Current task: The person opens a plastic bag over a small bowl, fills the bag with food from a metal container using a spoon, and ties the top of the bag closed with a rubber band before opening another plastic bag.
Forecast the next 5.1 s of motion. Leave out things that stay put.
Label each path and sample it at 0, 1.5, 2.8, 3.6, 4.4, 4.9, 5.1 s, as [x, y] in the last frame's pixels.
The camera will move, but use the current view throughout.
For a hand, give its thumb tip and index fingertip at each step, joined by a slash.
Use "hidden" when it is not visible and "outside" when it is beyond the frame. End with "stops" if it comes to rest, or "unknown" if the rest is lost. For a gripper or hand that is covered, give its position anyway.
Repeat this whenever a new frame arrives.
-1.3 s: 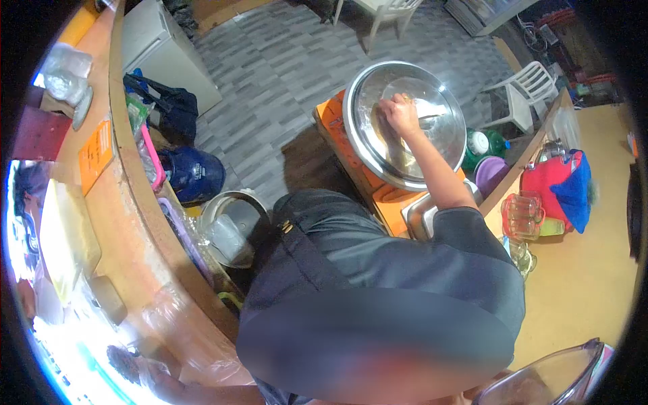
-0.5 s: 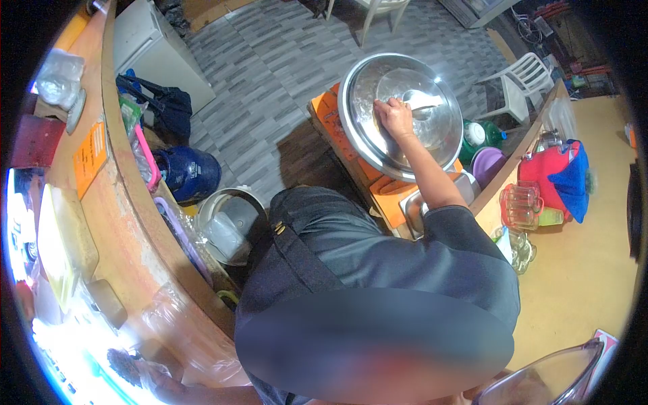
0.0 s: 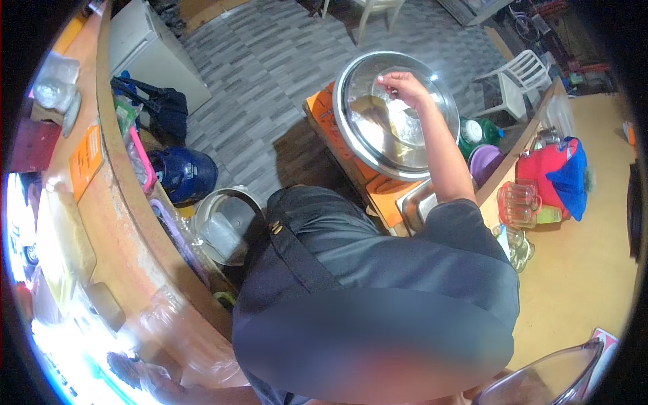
small red bowl: hidden hidden [131, 369] outside outside outside outside
clear plastic bag: hidden hidden [131, 372] outside outside outside outside
right hand: [379, 80]/[378, 85] [402, 81]/[421, 73] [155, 121]/[136, 114] [133, 366]/[129, 370] [112, 368]/[114, 370] [111, 373]/[115, 376] [105, 368]/[109, 372]

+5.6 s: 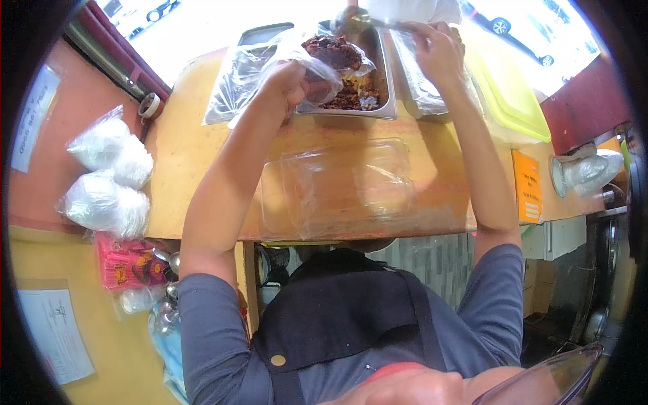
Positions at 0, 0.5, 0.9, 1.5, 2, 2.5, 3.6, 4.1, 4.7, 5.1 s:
small red bowl: [322, 69] [335, 66] [336, 66] [339, 63] [335, 54] [340, 42] [277, 37] [273, 48] [277, 63] [279, 65]
clear plastic bag: [324, 63] [335, 59] [337, 60] [339, 57] [336, 51] [341, 46] [297, 41] [287, 52] [283, 64] [283, 65]
metal serving spoon: [377, 22] [376, 37] [375, 38] [381, 36] [378, 36] [386, 35] [358, 40] [370, 59] [354, 80] [354, 98]
left hand: [308, 58]/[319, 53] [330, 53]/[335, 50] [331, 55]/[333, 50] [338, 53]/[336, 45] [337, 48]/[323, 35] [339, 46]/[333, 38] [277, 43]/[279, 36] [272, 62]/[278, 55] [281, 78]/[274, 68] [290, 79]/[280, 68]
right hand: [420, 33]/[408, 22] [404, 39]/[392, 33] [402, 45]/[391, 35] [403, 45]/[394, 34] [399, 43]/[388, 34] [410, 43]/[397, 32] [379, 37]/[375, 35] [392, 48]/[381, 44] [383, 71]/[370, 66] [379, 90]/[368, 87]

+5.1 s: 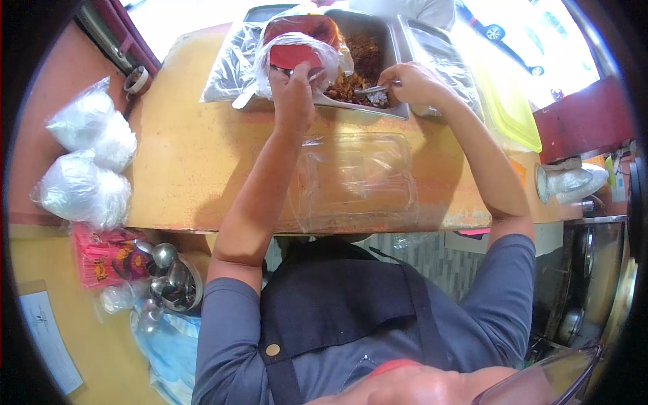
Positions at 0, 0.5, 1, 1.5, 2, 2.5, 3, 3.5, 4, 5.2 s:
small red bowl: [300, 45] [305, 42] [321, 43] [308, 35] [287, 24] [310, 42] [338, 50] [309, 42] [307, 43] [315, 40]
clear plastic bag: [304, 46] [312, 44] [321, 48] [305, 45] [290, 37] [307, 50] [338, 56] [313, 53] [307, 54] [315, 51]
metal serving spoon: [371, 90] [375, 98] [404, 96] [371, 96] [380, 88] [402, 35] [378, 18] [387, 63] [364, 99] [394, 26]
left hand: [310, 61]/[299, 48] [312, 63]/[298, 48] [309, 46]/[319, 34] [302, 55]/[300, 38] [280, 38]/[285, 31] [306, 54]/[308, 43] [333, 60]/[316, 44] [311, 60]/[294, 47] [308, 64]/[312, 53] [312, 52]/[305, 41]
right hand: [394, 86]/[382, 80] [393, 93]/[388, 85] [314, 102]/[309, 88] [382, 90]/[382, 81] [401, 84]/[402, 81] [438, 42]/[435, 40] [418, 48]/[414, 36] [408, 65]/[409, 61] [384, 91]/[380, 85] [424, 31]/[424, 31]

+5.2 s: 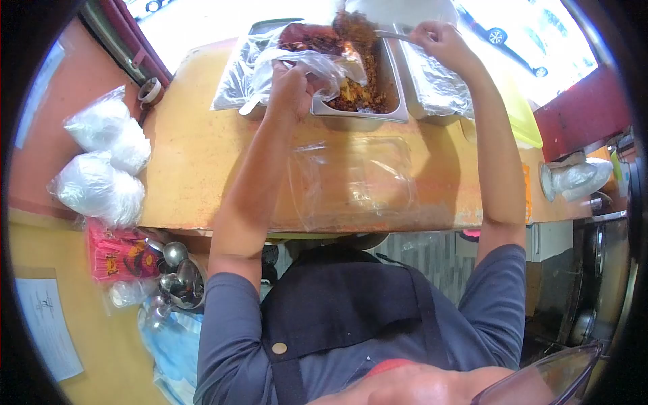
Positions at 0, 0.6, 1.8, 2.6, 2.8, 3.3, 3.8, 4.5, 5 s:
small red bowl: [312, 51] [330, 59] [307, 46] [328, 53] [333, 55] [314, 51] [305, 54] [286, 45] [329, 53]
clear plastic bag: [312, 61] [330, 67] [308, 56] [328, 62] [332, 64] [316, 59] [307, 62] [288, 51] [327, 61]
metal serving spoon: [383, 33] [363, 34] [372, 95] [367, 26] [364, 21] [394, 49] [362, 103] [394, 72] [367, 25]
left hand: [309, 62]/[303, 52] [326, 70]/[317, 58] [311, 70]/[295, 50] [322, 69]/[314, 56] [327, 70]/[318, 56] [310, 73]/[302, 58] [311, 77]/[312, 65] [291, 62]/[274, 48] [324, 70]/[316, 57]
right hand: [410, 35]/[411, 36] [400, 51]/[399, 43] [392, 89]/[392, 89] [395, 29]/[399, 29] [400, 33]/[400, 29] [422, 50]/[423, 49] [376, 95]/[375, 91] [417, 72]/[421, 75] [401, 41]/[398, 32]

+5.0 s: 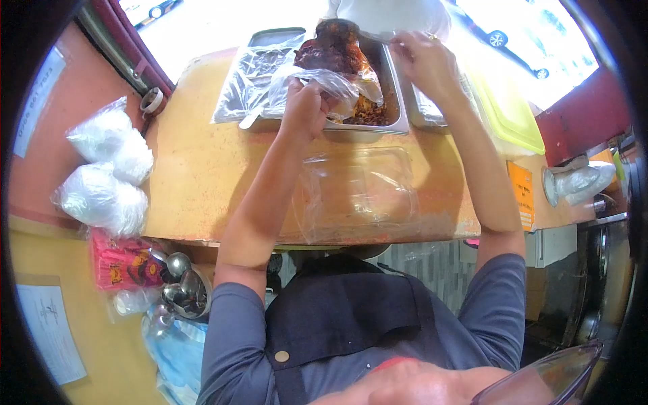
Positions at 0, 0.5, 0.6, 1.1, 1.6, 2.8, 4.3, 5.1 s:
small red bowl: [328, 65] [331, 68] [328, 69] [313, 68] [314, 68] [340, 69] [332, 61] [337, 63]
clear plastic bag: [327, 73] [330, 76] [326, 77] [313, 75] [314, 74] [340, 77] [334, 66] [340, 61]
metal serving spoon: [367, 35] [371, 52] [380, 32] [388, 106] [375, 114] [372, 41] [388, 118] [388, 118]
left hand: [324, 82]/[316, 68] [325, 89]/[321, 72] [322, 90]/[319, 74] [313, 94]/[301, 71] [314, 98]/[306, 74] [337, 84]/[324, 65] [334, 69]/[336, 63] [339, 74]/[338, 65]
right hand: [400, 51]/[398, 42] [403, 67]/[396, 55] [415, 57]/[409, 46] [415, 106]/[409, 102] [396, 108]/[392, 107] [409, 52]/[404, 43] [341, 110]/[348, 83] [359, 82]/[380, 52]

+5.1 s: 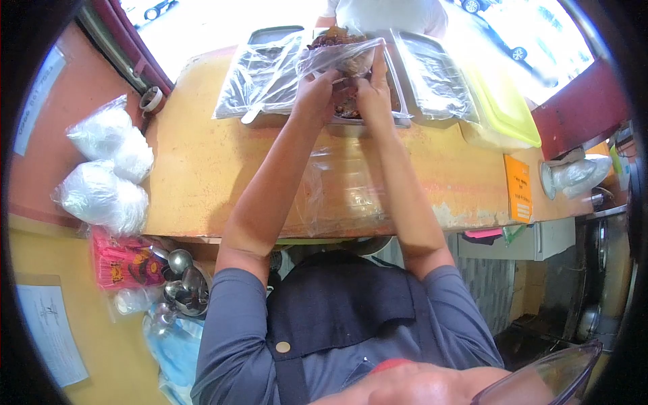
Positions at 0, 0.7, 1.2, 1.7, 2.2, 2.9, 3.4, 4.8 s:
small red bowl: [336, 59] [360, 88] [267, 180] [228, 204] stops
clear plastic bag: [339, 57] [354, 70] [249, 167] [210, 203] [199, 219] [220, 198] [224, 209] [487, 179]
left hand: [339, 70]/[337, 61] [336, 92]/[328, 74] [237, 201]/[228, 161] [214, 224]/[197, 206] [191, 204]/[171, 182] [216, 200]/[205, 191] [218, 207]/[207, 195] [482, 167]/[484, 167]
right hand: [358, 77]/[378, 48] [402, 41]/[379, 36] [283, 121]/[266, 96] [205, 167]/[206, 165] [196, 219]/[182, 201] [248, 169]/[242, 159] [241, 198]/[252, 195] [487, 182]/[488, 176]

